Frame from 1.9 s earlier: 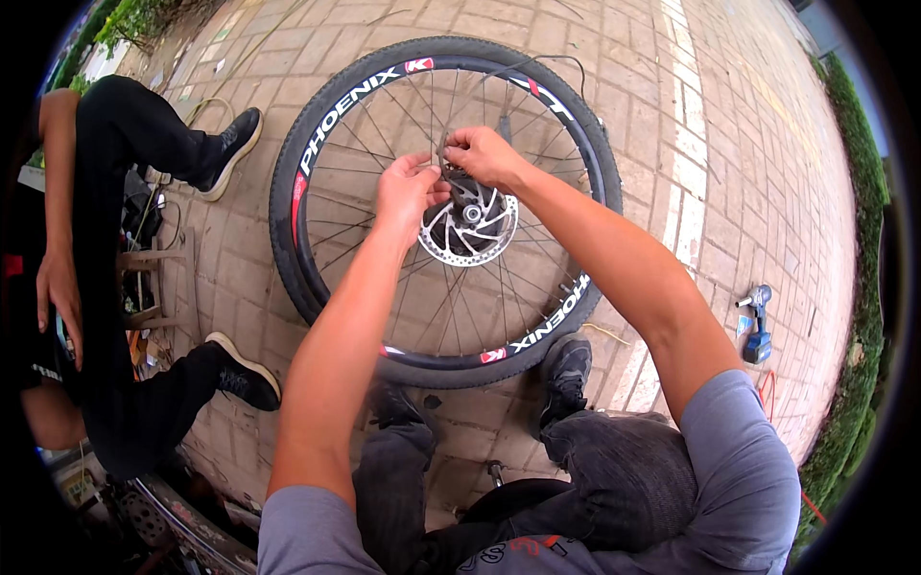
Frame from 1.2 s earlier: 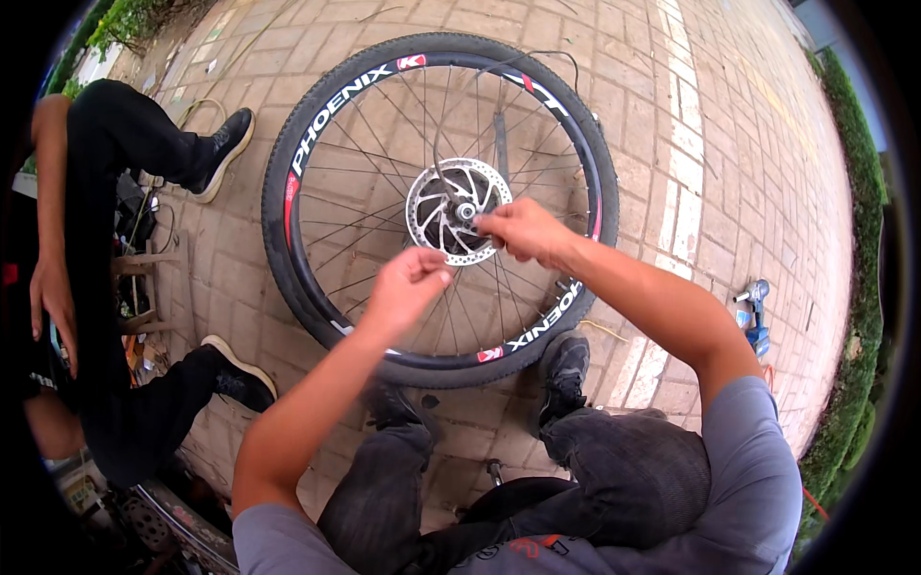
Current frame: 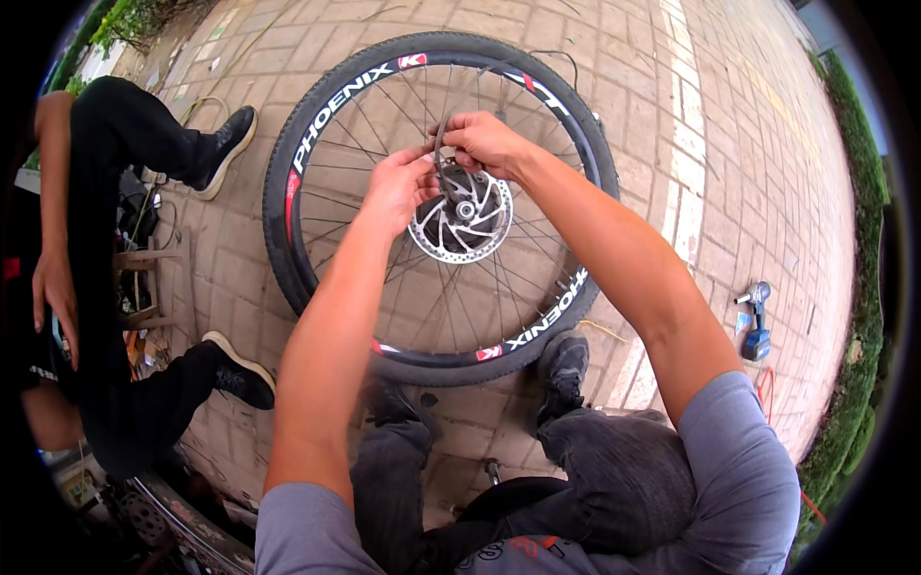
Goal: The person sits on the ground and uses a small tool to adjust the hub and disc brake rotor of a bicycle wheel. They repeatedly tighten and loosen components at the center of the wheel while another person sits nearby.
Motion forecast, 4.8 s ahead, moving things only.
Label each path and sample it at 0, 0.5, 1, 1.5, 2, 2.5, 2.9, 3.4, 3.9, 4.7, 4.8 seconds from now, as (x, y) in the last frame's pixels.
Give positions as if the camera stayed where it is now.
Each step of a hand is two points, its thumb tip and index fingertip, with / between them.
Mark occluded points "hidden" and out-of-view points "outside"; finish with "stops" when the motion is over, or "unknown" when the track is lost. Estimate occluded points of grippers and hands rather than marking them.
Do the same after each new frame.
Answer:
thin metal spoke: (433, 149) (492, 303) (446, 140) (429, 140) (497, 353) (773, 293) hidden hidden hidden hidden hidden
left hand: (428, 158)/(432, 152) (494, 375)/(502, 359) (421, 149)/(424, 144) (398, 161)/(406, 151) (499, 420)/(508, 415) (418, 389)/(411, 347) (417, 338)/(418, 324) (418, 304)/(452, 298) (428, 230)/(427, 219) (415, 235)/(410, 229) (415, 245)/(410, 240)
right hand: (446, 138)/(437, 136) (483, 267)/(480, 278) (454, 118)/(455, 126) (460, 114)/(459, 127) (476, 328)/(475, 338) (767, 294)/(778, 261) (702, 250)/(719, 218) (493, 366)/(473, 345) (508, 345)/(510, 330) (529, 351)/(537, 339) (529, 349)/(536, 337)

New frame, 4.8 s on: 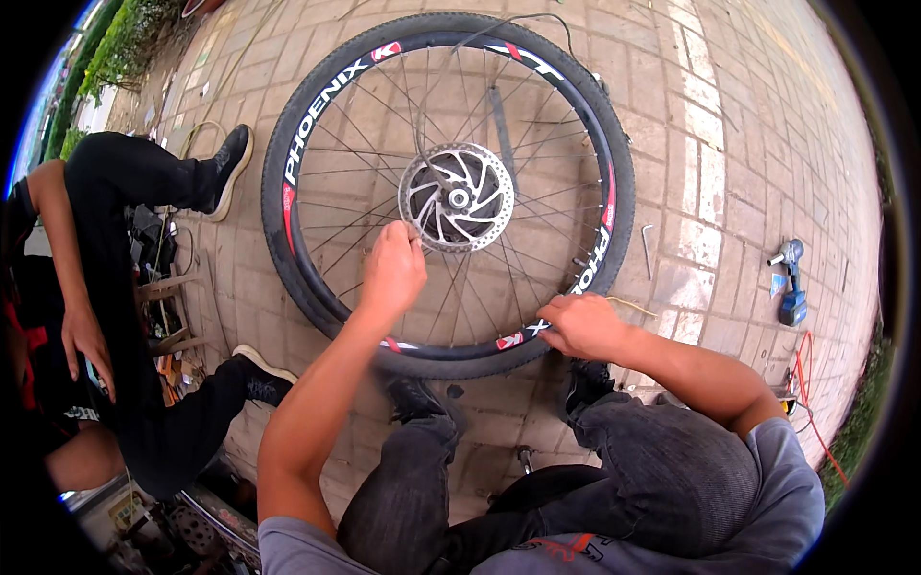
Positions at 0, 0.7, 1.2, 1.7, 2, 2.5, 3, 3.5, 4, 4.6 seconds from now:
thin metal spoke: hidden (431, 248) (423, 249) (457, 281) (472, 291) (462, 270) (472, 274) (466, 273) (462, 247) (445, 232)
left hand: (414, 241)/(408, 236) (423, 264)/(420, 265) (422, 234)/(427, 246) (414, 237)/(404, 228) (407, 244)/(398, 234) (432, 220)/(429, 208) (389, 219)/(388, 212) (430, 251)/(425, 211) (434, 247)/(427, 213) (410, 261)/(403, 231)
right hand: (546, 335)/(553, 321) (433, 248)/(438, 253) (430, 277)/(431, 275) (506, 351)/(512, 333) (506, 326)/(508, 313) (480, 303)/(485, 292) (498, 299)/(506, 289) (490, 297)/(495, 285) (481, 264)/(481, 252) (455, 229)/(458, 223)

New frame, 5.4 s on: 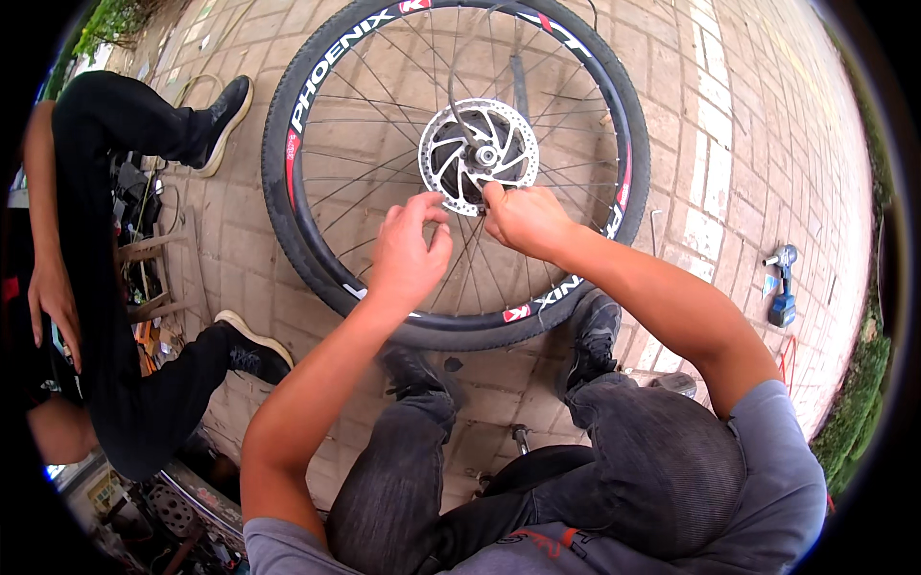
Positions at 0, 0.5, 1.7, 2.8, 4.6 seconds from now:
thin metal spoke: (476, 198) (487, 212) (527, 179) (496, 178) (499, 143)
left hand: (442, 233)/(438, 201) (479, 225)/(478, 215) (520, 230)/(494, 193) (494, 262)/(485, 223) (496, 274)/(485, 240)
right hand: (495, 214)/(503, 202) (498, 229)/(499, 212) (536, 184)/(533, 182) (503, 169)/(507, 181) (507, 141)/(512, 141)

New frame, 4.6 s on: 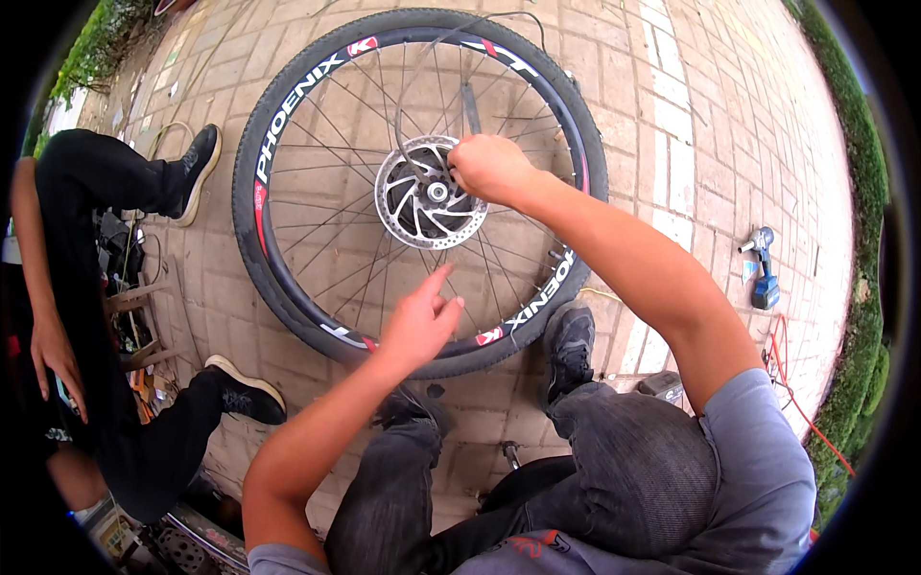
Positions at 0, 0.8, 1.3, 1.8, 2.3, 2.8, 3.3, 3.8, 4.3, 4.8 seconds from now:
thin metal spoke: (452, 175) (459, 118) (457, 142) hidden hidden hidden hidden hidden hidden hidden
L-shaped hex key: (620, 240) (620, 240) (620, 240) (620, 240) (620, 240) (618, 232) (602, 239) (497, 385) (457, 188) (495, 189)
left hand: (459, 303)/(448, 271) (459, 307)/(448, 275) (459, 307)/(450, 275) (393, 327)/(393, 309) (391, 376)/(376, 333) (392, 325)/(389, 310) (362, 318)/(355, 304) (363, 338)/(352, 343) (389, 287)/(370, 306) (403, 270)/(396, 259)
right hand: (459, 173)/(464, 171) (471, 106)/(475, 98) (465, 126)/(472, 124) (755, 192)/(749, 207) (676, 241)/(679, 240) (618, 247)/(623, 234) (587, 225)/(585, 233) (485, 361)/(483, 354) (448, 212)/(446, 204) (467, 203)/(462, 196)

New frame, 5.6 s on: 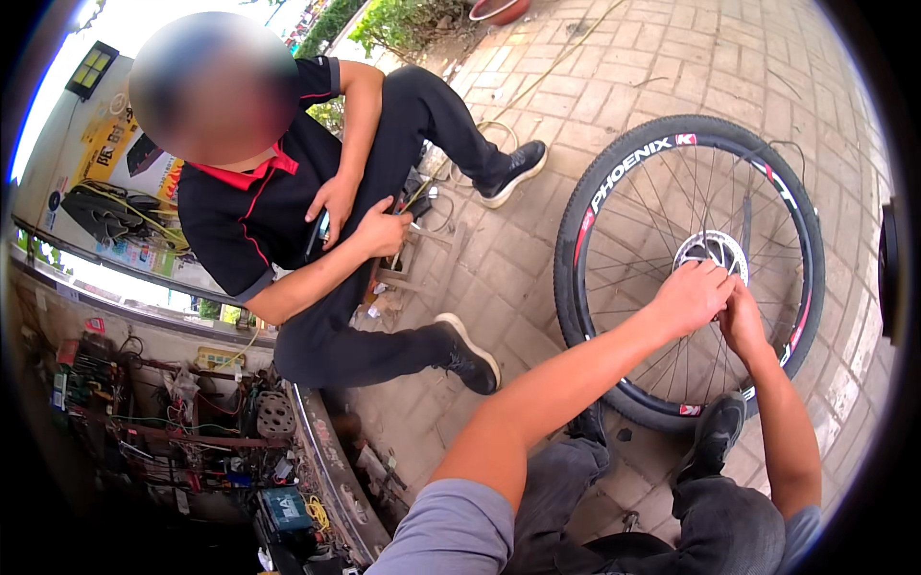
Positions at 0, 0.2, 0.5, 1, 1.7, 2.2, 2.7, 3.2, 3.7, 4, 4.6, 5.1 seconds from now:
L-shaped hex key: (728, 285) (723, 283) (723, 295) (720, 273) (726, 291) (740, 279) (736, 283) (718, 287) (715, 270) (711, 269) (704, 270) (770, 356)
left hand: (721, 310)/(725, 286) (729, 309)/(717, 300) (725, 302)/(731, 287) (724, 269)/(721, 266) (733, 291)/(737, 280) (740, 280)/(746, 268) (740, 277)/(746, 273) (728, 284)/(733, 265) (717, 282)/(718, 265) (721, 273)/(722, 258) (708, 263)/(715, 248) (687, 290)/(695, 265)
right hand: (718, 303)/(713, 294) (727, 292)/(724, 293) (714, 298)/(714, 289) (705, 297)/(711, 290) (711, 300)/(715, 289) (720, 296)/(724, 284) (717, 295)/(722, 288) (709, 298)/(711, 289) (701, 288)/(710, 282) (700, 285)/(708, 282) (702, 286)/(709, 281) (761, 361)/(766, 361)

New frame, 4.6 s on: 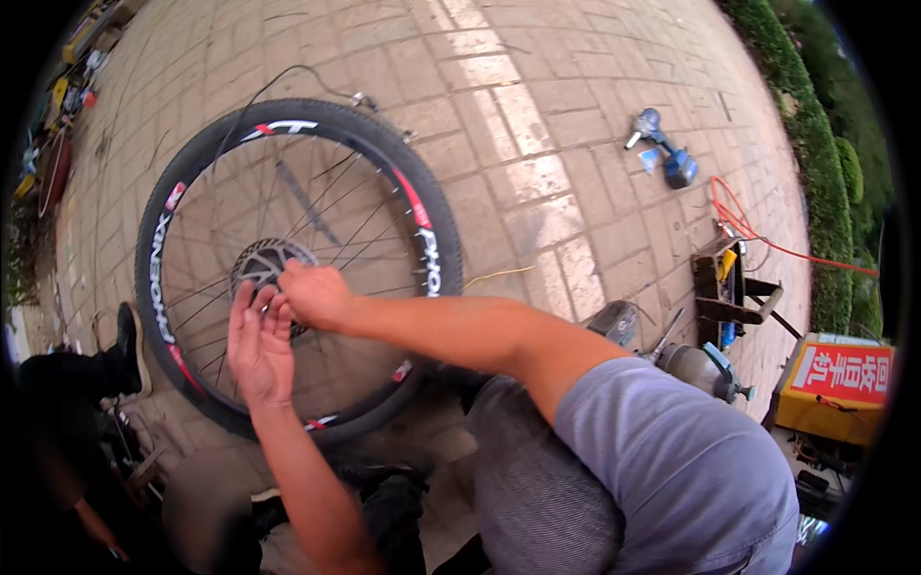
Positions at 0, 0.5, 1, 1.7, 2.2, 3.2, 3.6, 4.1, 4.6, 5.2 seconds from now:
L-shaped hex key: (275, 295) (413, 277) (565, 281) (566, 263) (567, 260) hidden hidden hidden hidden hidden
left hand: (250, 307)/(253, 278) (250, 359)/(237, 329) (245, 331)/(234, 306) (262, 323)/(266, 304) (232, 324)/(255, 305) (253, 311)/(255, 296) (261, 300)/(263, 290) (256, 296)/(247, 277) (249, 292)/(240, 267) (245, 290)/(245, 275)
right hand: (296, 299)/(297, 287) (416, 279)/(422, 272) (563, 284)/(569, 281) (565, 268)/(568, 265) (571, 262)/(573, 259) (388, 263)/(389, 256) (304, 319)/(308, 306) (327, 313)/(329, 298) (314, 316)/(314, 303) (292, 312)/(292, 319)

